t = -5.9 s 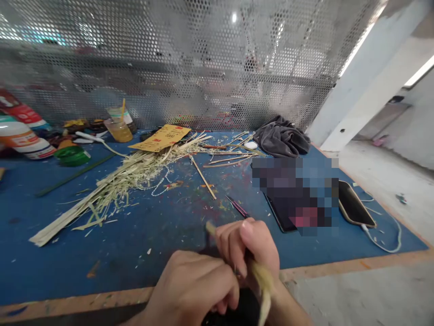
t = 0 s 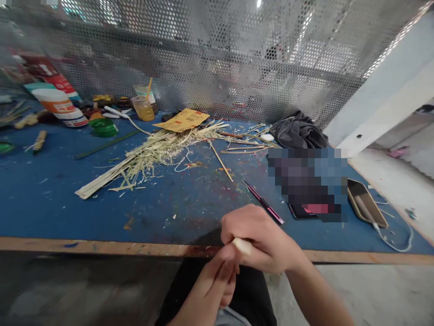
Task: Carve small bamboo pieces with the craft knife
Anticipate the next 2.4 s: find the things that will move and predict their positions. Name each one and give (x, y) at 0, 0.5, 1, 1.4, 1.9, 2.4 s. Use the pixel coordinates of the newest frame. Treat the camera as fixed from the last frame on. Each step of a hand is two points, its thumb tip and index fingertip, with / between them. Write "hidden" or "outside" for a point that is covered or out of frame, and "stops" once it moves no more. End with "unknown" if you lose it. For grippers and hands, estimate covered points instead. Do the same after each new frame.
flat bamboo strip: (240, 247) (253, 233) (263, 242) (271, 235) (266, 231) (259, 208)
right hand: (221, 254)/(234, 257) (201, 291)/(217, 296) (295, 208)/(298, 239) (320, 168)/(320, 200) (317, 159)/(318, 191) outside/(270, 316)

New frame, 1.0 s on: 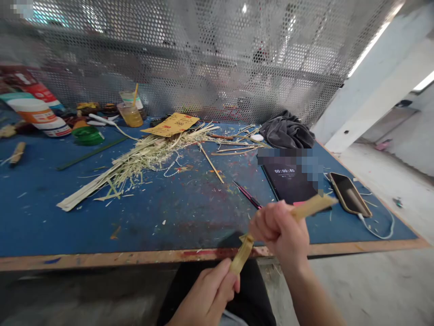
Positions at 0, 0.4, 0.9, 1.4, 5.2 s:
flat bamboo strip: (250, 241) (257, 233) (253, 230) (241, 208) (255, 209)
left hand: (237, 268)/(239, 288) (238, 272)/(237, 301) unknown
right hand: (274, 206)/(281, 235) (298, 165)/(302, 197) (295, 157)/(300, 187) outside/(250, 313) (251, 220)/(258, 225)

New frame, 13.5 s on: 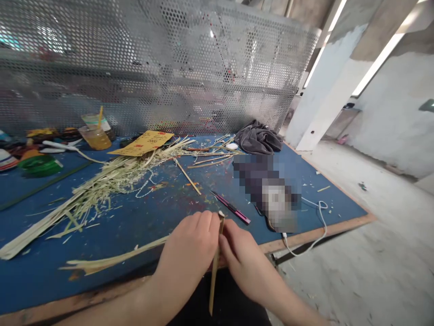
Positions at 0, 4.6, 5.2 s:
flat bamboo strip: (220, 228) (205, 289) (211, 293)
left hand: (201, 233)/(211, 230) (183, 300)/(195, 278) (193, 317)/(205, 289)
right hand: (221, 234)/(212, 240) (309, 214)/(302, 217) (302, 219)/(294, 218)

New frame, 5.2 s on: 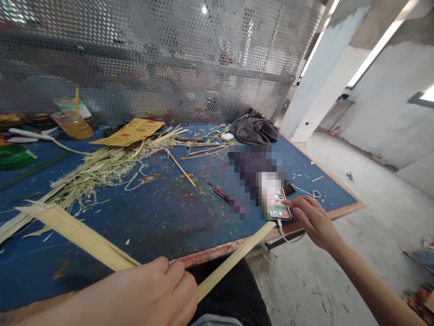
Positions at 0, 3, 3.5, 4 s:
flat bamboo strip: (207, 285) (288, 175) (198, 218) (195, 205)
left hand: (189, 310)/(201, 282) (177, 170)/(183, 156) (204, 214)/(208, 227) (181, 215)/(194, 203)
right hand: (297, 210)/(289, 208) (270, 179)/(258, 193) (207, 184)/(200, 182) (257, 201)/(258, 190)

